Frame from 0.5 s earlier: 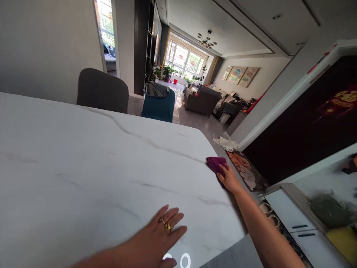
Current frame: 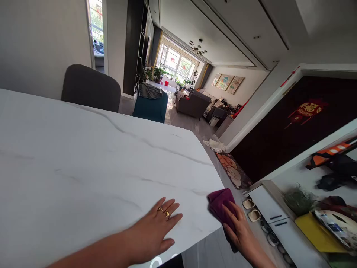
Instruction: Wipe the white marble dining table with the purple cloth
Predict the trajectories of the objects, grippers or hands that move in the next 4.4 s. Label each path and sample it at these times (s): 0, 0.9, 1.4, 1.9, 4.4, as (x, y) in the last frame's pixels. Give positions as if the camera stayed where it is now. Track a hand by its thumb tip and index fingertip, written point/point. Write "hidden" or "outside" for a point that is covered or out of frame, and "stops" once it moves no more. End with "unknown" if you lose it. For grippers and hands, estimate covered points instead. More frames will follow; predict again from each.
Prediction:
purple cloth: (223, 208) (191, 141) (185, 132) (189, 141) (191, 151)
right hand: (225, 223)/(221, 206) (187, 144)/(189, 140) (183, 132)/(185, 130) (187, 143)/(188, 139) (190, 155)/(191, 150)

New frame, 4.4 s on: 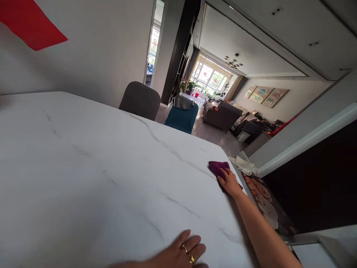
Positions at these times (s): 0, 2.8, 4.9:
purple cloth: (221, 170) (210, 158) (207, 144)
left hand: outside/(207, 267) outside unknown
right hand: (219, 176)/(220, 169) (205, 159)/(207, 154) (203, 143)/(206, 141)

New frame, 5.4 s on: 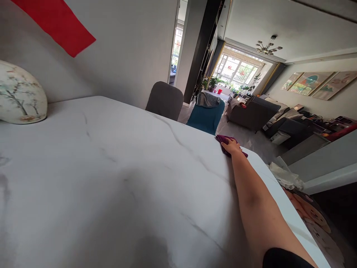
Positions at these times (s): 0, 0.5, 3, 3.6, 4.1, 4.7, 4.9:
purple cloth: (228, 144) (232, 162) (226, 151) outside (247, 228) (230, 148) (219, 141)
right hand: (222, 142)/(226, 138) (225, 164)/(227, 157) (221, 151)/(224, 146) outside (240, 231)/(238, 210) (224, 145)/(227, 142) (213, 139)/(217, 136)

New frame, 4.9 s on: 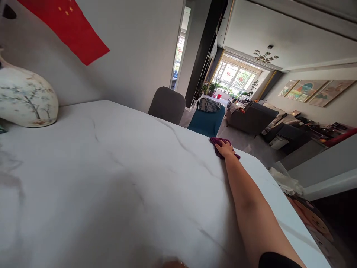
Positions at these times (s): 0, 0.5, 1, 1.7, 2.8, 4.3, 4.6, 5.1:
purple cloth: (222, 146) (220, 162) outside outside (216, 143) (253, 159) (227, 147) (197, 143)
right hand: (216, 143)/(220, 141) (215, 163)/(215, 156) outside outside (211, 139)/(216, 138) (247, 160)/(254, 159) (221, 146)/(228, 146) (194, 148)/(196, 141)

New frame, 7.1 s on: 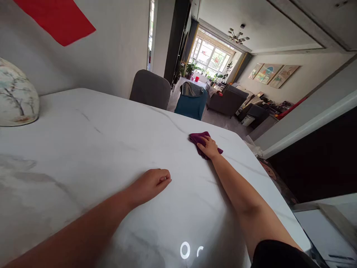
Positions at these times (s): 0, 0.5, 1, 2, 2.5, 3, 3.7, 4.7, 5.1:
purple cloth: (203, 143) (183, 241) (184, 184) (184, 129) (185, 176) (189, 233) (190, 130) (188, 212) (190, 228)
left hand: (170, 181)/(162, 186) (169, 177)/(163, 182) (167, 172)/(162, 179) (162, 173)/(160, 179) (164, 169)/(161, 175) (163, 170)/(161, 176) (163, 171)/(158, 178) (163, 169)/(160, 173) (163, 170)/(160, 174)
right hand: (197, 143)/(199, 137) outside/(173, 235) (178, 191)/(175, 175) (179, 130)/(182, 123) (179, 189)/(180, 168) (184, 248)/(180, 224) (184, 130)/(188, 126) (179, 234)/(181, 204) (185, 245)/(183, 219)

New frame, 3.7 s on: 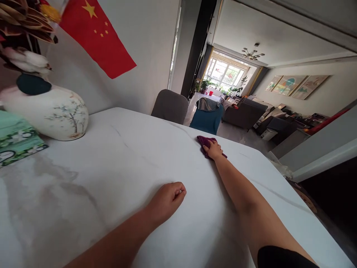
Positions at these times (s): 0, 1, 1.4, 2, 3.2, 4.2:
purple cloth: (209, 146) (213, 250) outside (215, 152) outside (211, 138)
left hand: (185, 193)/(181, 200) (186, 191)/(182, 194) (186, 191)/(182, 196) (185, 193)/(180, 199) (186, 197)/(183, 201) (186, 200)/(182, 208)
right hand: (204, 146)/(208, 141) outside/(204, 237) outside/(207, 258) (210, 151)/(213, 147) outside/(232, 257) (206, 137)/(210, 135)

